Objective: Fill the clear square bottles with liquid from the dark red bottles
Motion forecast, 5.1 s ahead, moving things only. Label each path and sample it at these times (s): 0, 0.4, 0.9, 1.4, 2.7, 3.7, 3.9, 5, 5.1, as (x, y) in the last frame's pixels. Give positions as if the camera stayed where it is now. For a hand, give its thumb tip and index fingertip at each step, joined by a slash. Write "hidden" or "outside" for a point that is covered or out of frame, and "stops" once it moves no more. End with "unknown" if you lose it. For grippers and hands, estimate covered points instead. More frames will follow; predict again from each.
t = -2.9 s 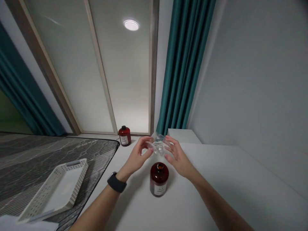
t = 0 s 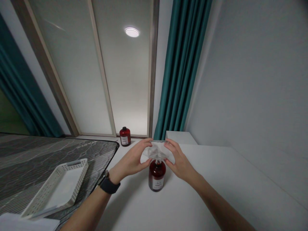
left hand: (152, 158)/(154, 147) (151, 158)/(154, 147) (151, 159)/(154, 148) (151, 159)/(155, 148) (150, 159)/(156, 151) (148, 159)/(154, 155) (150, 160)/(155, 153) (154, 143)/(154, 141) (154, 144)/(155, 143)
right hand: (167, 157)/(163, 145) (167, 157)/(163, 145) (167, 157)/(163, 145) (167, 157)/(164, 147) (167, 158)/(167, 147) (168, 159)/(170, 150) (167, 159)/(169, 147) (163, 155)/(165, 140) (163, 155)/(164, 139)

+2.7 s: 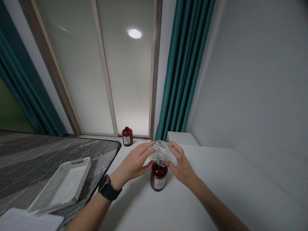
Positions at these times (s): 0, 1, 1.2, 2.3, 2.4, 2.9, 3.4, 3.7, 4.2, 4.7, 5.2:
clear square bottle: (161, 152) (162, 152) (162, 152) (161, 148) (163, 149) (170, 155) (174, 161) stops
dark red bottle with white label: (159, 176) (159, 176) (159, 176) (159, 176) (159, 176) (159, 176) (159, 176) (158, 175) (154, 169) (153, 169) (149, 164)
left hand: (152, 160)/(158, 152) (150, 159)/(156, 156) (152, 160)/(156, 153) (155, 144)/(155, 142) (156, 145)/(156, 143) (153, 149)/(156, 149) (157, 173)/(158, 162) (162, 184)/(160, 161) (156, 173)/(154, 157) (156, 173)/(154, 156) (151, 167)/(148, 152)
right hand: (169, 158)/(169, 148) (170, 159)/(172, 151) (168, 159)/(171, 148) (164, 155)/(166, 141) (164, 155)/(165, 140) (169, 160)/(171, 147) (174, 165)/(176, 153) (173, 165)/(175, 153) (184, 161)/(183, 157) (183, 160)/(182, 158) (186, 155)/(186, 153)

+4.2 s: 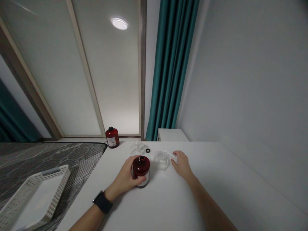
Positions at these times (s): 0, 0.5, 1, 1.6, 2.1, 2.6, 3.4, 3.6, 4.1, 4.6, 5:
clear square bottle: (162, 161) (162, 161) (162, 161) (162, 161) (162, 161) (160, 162) (158, 170) (158, 175) (162, 177) stops
dark red bottle with white label: (141, 171) (141, 171) (136, 166) (132, 162) stops
white pump dispenser top: (172, 156) (172, 156) (177, 153) (176, 149) (163, 150) (162, 153) (159, 160) (159, 166) (163, 167) stops
left hand: (143, 176)/(142, 158) (144, 175)/(142, 157) (138, 169)/(135, 153) (135, 164)/(131, 149) (135, 164)/(131, 149) (136, 165)/(131, 148) (154, 183)/(151, 169) (155, 185)/(153, 165) (159, 187)/(159, 167) (161, 187)/(161, 167) (162, 186)/(162, 166)
right hand: (174, 159)/(173, 155) (173, 158)/(172, 156) (175, 153)/(176, 151) (171, 149)/(172, 150) (161, 152)/(161, 151) (160, 165)/(161, 150) (160, 175)/(158, 155) (162, 182)/(156, 163) (161, 171)/(160, 168) (163, 173)/(161, 167) (162, 171)/(160, 159)

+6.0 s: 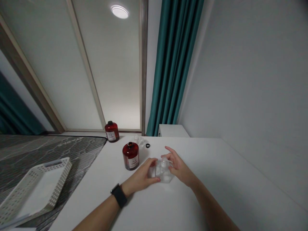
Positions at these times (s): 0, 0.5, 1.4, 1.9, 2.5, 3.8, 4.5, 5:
clear square bottle: (163, 172) (163, 172) (163, 172) (164, 173) (163, 172) (164, 168) (167, 157) (167, 154)
white pump dispenser top: (165, 162) (164, 161) (164, 161) (165, 161) (163, 161) (164, 159) (168, 148) (169, 146)
left hand: (161, 180)/(160, 162) (161, 181)/(160, 161) (160, 181)/(160, 161) (160, 180)/(161, 159) (159, 178)/(160, 159) (157, 172)/(158, 159) (148, 174)/(154, 172) (132, 159)/(126, 144)
right hand: (166, 169)/(164, 148) (165, 171)/(163, 150) (163, 169)/(163, 147) (164, 168)/(163, 147) (162, 167)/(159, 157) (166, 176)/(162, 155) (166, 161)/(169, 147) (168, 158)/(170, 147)

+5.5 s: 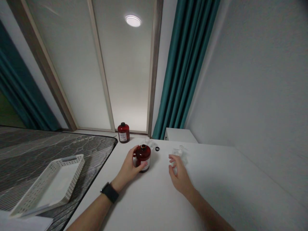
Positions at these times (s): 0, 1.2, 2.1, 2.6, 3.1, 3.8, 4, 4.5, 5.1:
dark red bottle with white label: (143, 158) (151, 167) (163, 172) stops
small black bottle cap: (157, 149) (167, 153) (173, 156) (167, 159) stops
left hand: (144, 161)/(139, 146) (152, 170)/(149, 154) (162, 175)/(161, 159) stops
right hand: (172, 166)/(169, 157) (167, 155)/(163, 151) (174, 158)/(174, 158) (169, 161)/(166, 161) (168, 162)/(165, 162) (166, 165)/(167, 156) (166, 165)/(167, 156) (166, 166)/(167, 156) (166, 168)/(167, 152)

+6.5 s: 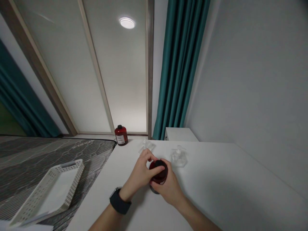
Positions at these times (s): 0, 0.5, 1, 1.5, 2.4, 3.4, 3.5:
dark red bottle with white label: (158, 176) (158, 178) (156, 177) (159, 176) (161, 178) (134, 171) (131, 164)
small black bottle cap: (159, 164) (158, 165) (155, 165) (160, 165) (162, 166) (135, 159) (131, 154)
left hand: (160, 166)/(156, 164) (161, 167)/(158, 167) (146, 156)/(151, 156) (164, 172)/(160, 158) (166, 181)/(166, 166) (122, 153)/(126, 154) (119, 153)/(125, 151)
right hand: (151, 182)/(158, 160) (151, 185)/(156, 163) (165, 166)/(155, 163) (168, 160)/(160, 156) (160, 165)/(157, 165) (135, 178)/(134, 156) (130, 170)/(131, 150)

